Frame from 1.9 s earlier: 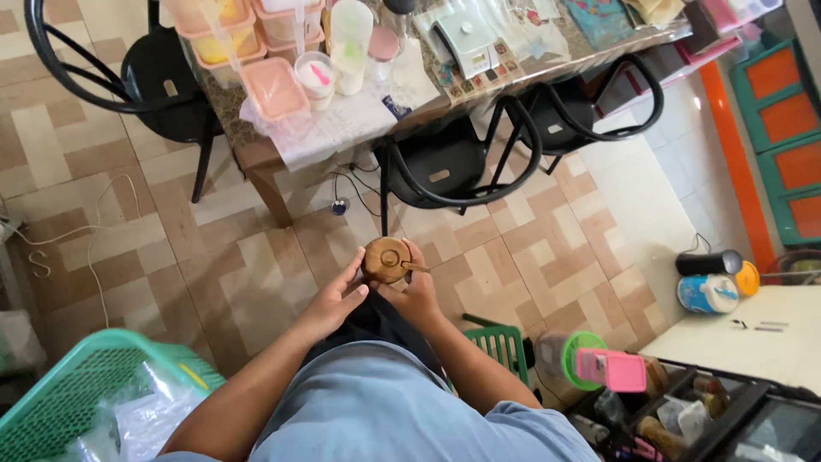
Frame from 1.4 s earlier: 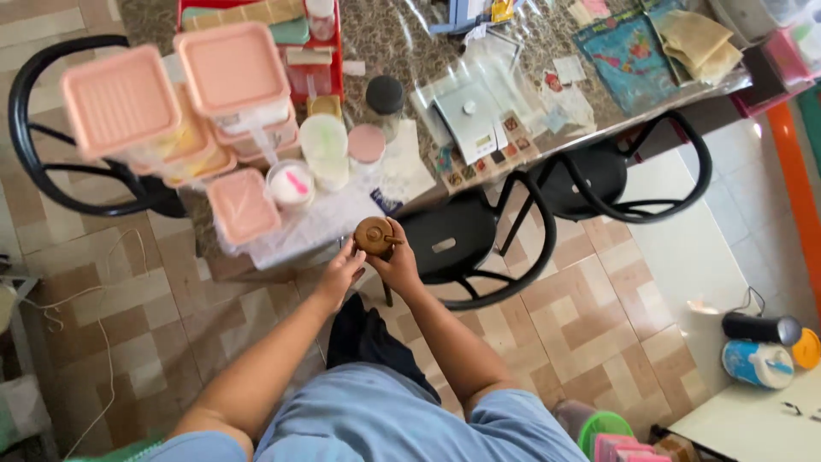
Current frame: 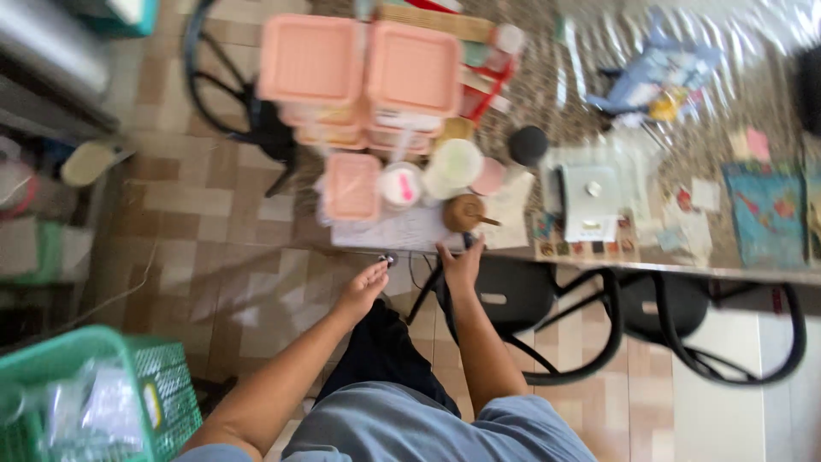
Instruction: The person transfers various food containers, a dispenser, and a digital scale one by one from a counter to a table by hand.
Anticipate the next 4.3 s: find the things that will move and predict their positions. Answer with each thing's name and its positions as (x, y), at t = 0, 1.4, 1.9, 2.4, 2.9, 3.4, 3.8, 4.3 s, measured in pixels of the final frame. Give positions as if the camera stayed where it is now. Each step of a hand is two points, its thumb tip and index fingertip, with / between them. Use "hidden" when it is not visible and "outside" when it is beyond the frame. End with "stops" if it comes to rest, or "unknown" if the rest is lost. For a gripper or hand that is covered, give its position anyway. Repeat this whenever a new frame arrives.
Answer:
left hand: (384, 277)/(386, 264) outside outside outside outside outside outside outside
right hand: (438, 244)/(482, 230) outside outside outside outside outside outside outside

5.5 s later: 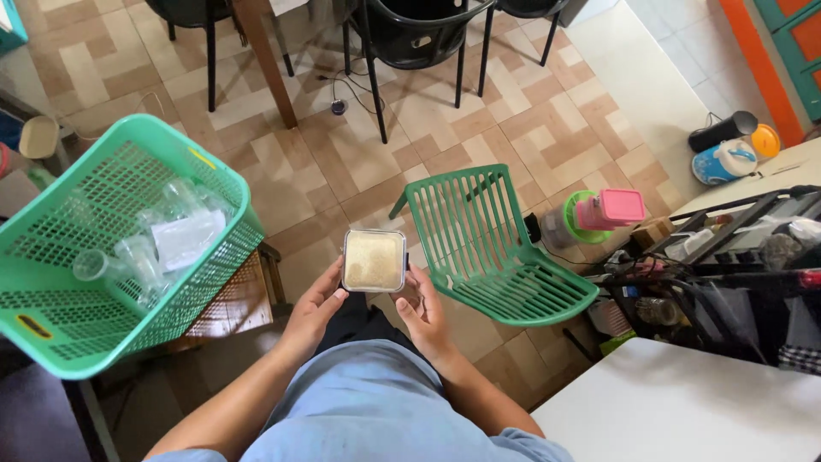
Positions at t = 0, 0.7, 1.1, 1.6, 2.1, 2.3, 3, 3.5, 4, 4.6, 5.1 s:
small clear square container of pale powder: (375, 261) (310, 84) (289, 11) outside outside outside outside outside outside outside outside
left hand: (343, 293)/(342, 259) (290, 128)/(291, 109) (276, 48)/(268, 37) outside outside outside outside outside outside outside outside
right hand: (401, 300)/(410, 265) (338, 108)/(348, 87) (322, 38)/(324, 20) outside outside outside outside outside outside outside outside

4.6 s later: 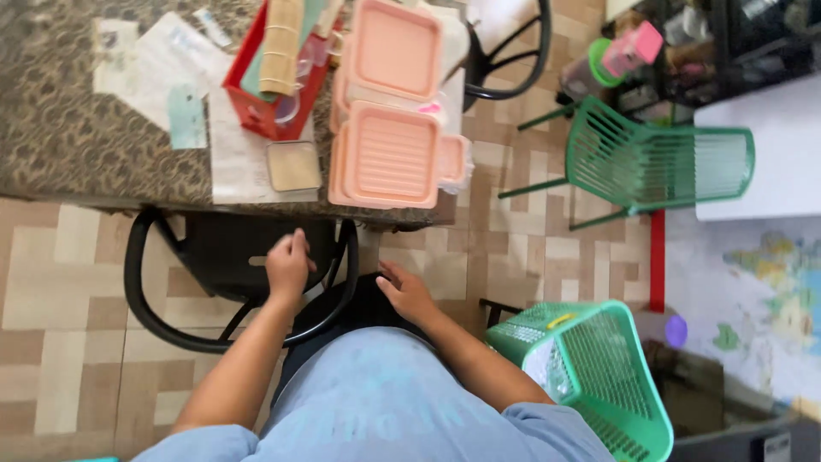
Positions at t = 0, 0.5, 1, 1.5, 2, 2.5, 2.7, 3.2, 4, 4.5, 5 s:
left hand: (300, 233)/(307, 253) (412, 282)/(408, 269) (502, 272)/(495, 271) (607, 303)/(590, 291) (621, 291)/(629, 291) (685, 195)/(681, 203) (690, 190)/(686, 198) (739, 208)/(733, 214) (777, 307)/(764, 313) (794, 380)/(779, 385) (816, 432)/(796, 435)
right hand: (379, 280)/(381, 260) (448, 286)/(450, 264) (542, 294)/(550, 278) (590, 333)/(604, 327) (605, 325)/(617, 326) (690, 232)/(708, 234) (698, 225)/(713, 228) (742, 250)/(758, 258) (755, 342)/(764, 361) (774, 392)/(781, 413) (811, 430)/(810, 452)

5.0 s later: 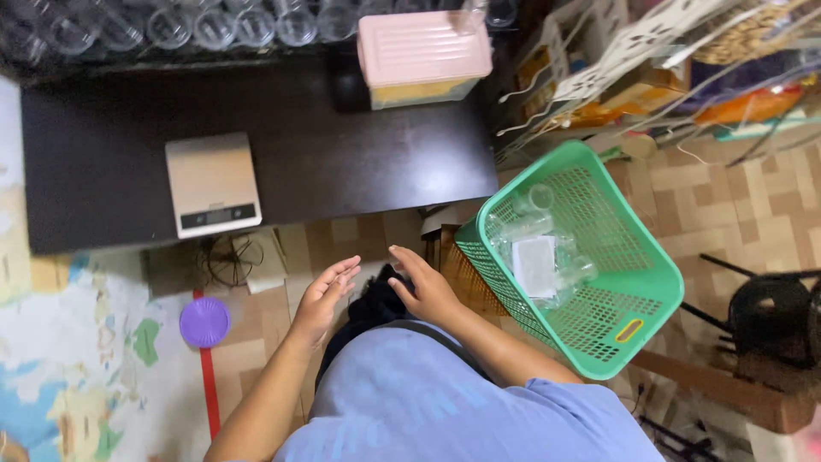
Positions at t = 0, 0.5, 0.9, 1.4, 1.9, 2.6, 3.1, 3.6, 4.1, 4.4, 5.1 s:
small clear bottle with red top: (472, 14) (472, 14) (472, 14) (466, 25) (405, 121) (421, 316) outside outside outside outside outside
left hand: (341, 276)/(354, 261) (367, 166)/(379, 158) (433, 77)/(432, 51) (448, 52)/(456, 16) (389, 149)/(401, 90) (393, 309)/(442, 266) (484, 461)/(543, 438) outside outside outside outside
right hand: (392, 285)/(392, 248) (421, 167)/(427, 144) (468, 47)/(487, 30) (456, 53)/(475, 33) (433, 141)/(435, 121) (451, 350)/(460, 348) outside outside outside outside outside

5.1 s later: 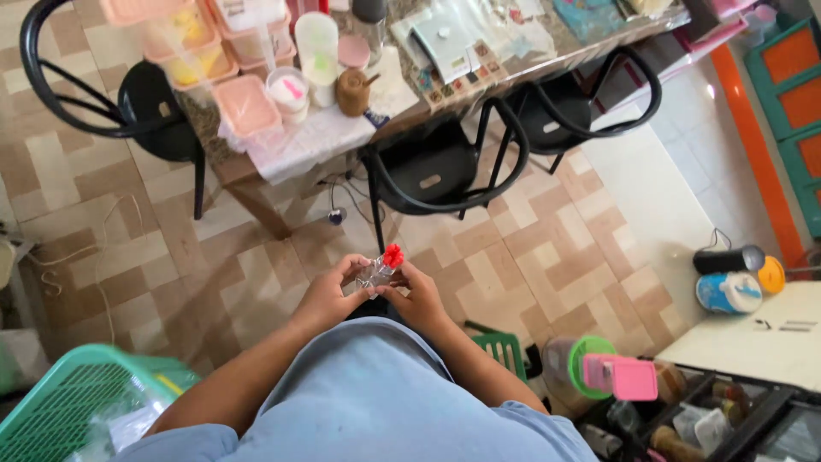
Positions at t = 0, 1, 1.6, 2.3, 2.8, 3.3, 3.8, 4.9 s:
small clear bottle with red top: (378, 269) (401, 87) (376, 39) (381, 38) (381, 38) (381, 38) hidden hidden
left hand: (370, 290)/(365, 264) (386, 153)/(381, 141) (373, 144)/(373, 142) (375, 148)/(379, 148) (318, 211)/(295, 196) outside outside outside
right hand: (381, 288)/(383, 265) (400, 121)/(407, 108) (380, 82)/(381, 64) (421, 138)/(414, 117) (373, 192)/(347, 189) (268, 443)/(231, 460) outside outside

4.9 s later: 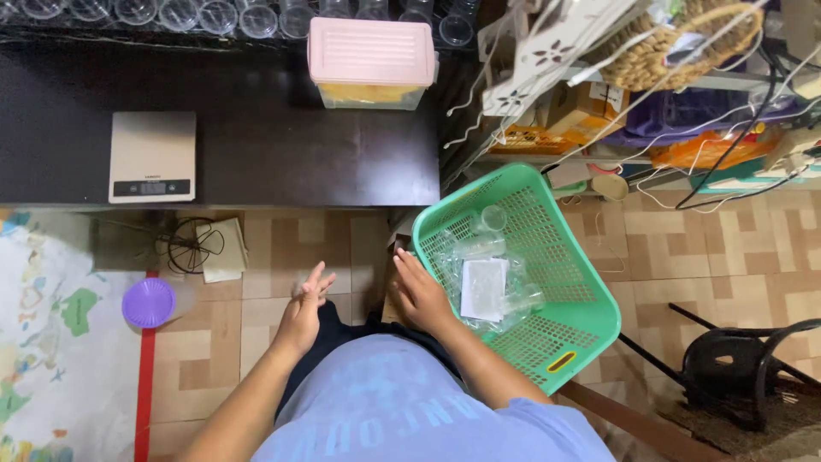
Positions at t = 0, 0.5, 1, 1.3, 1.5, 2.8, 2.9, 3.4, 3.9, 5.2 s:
rectangular food box with ribbed pale pink lid: (371, 60) (371, 60) (371, 60) (371, 60) (371, 60) (322, 134) (314, 149) (302, 186) (353, 275) outside
left hand: (307, 283)/(320, 263) (248, 179)/(248, 164) (242, 136)/(255, 144) (276, 96)/(287, 107) (299, 67)/(307, 74) (271, 109)/(285, 108) (262, 121)/(278, 120) (247, 144)/(272, 135) (315, 209)/(344, 208) outside
right hand: (398, 287)/(397, 258) (315, 215)/(313, 185) (327, 172)/(330, 144) (411, 96)/(422, 85) (437, 58)/(446, 53) (375, 152)/(375, 160) (368, 168)/(367, 175) (363, 223)/(366, 224) (395, 353)/(391, 365) outside

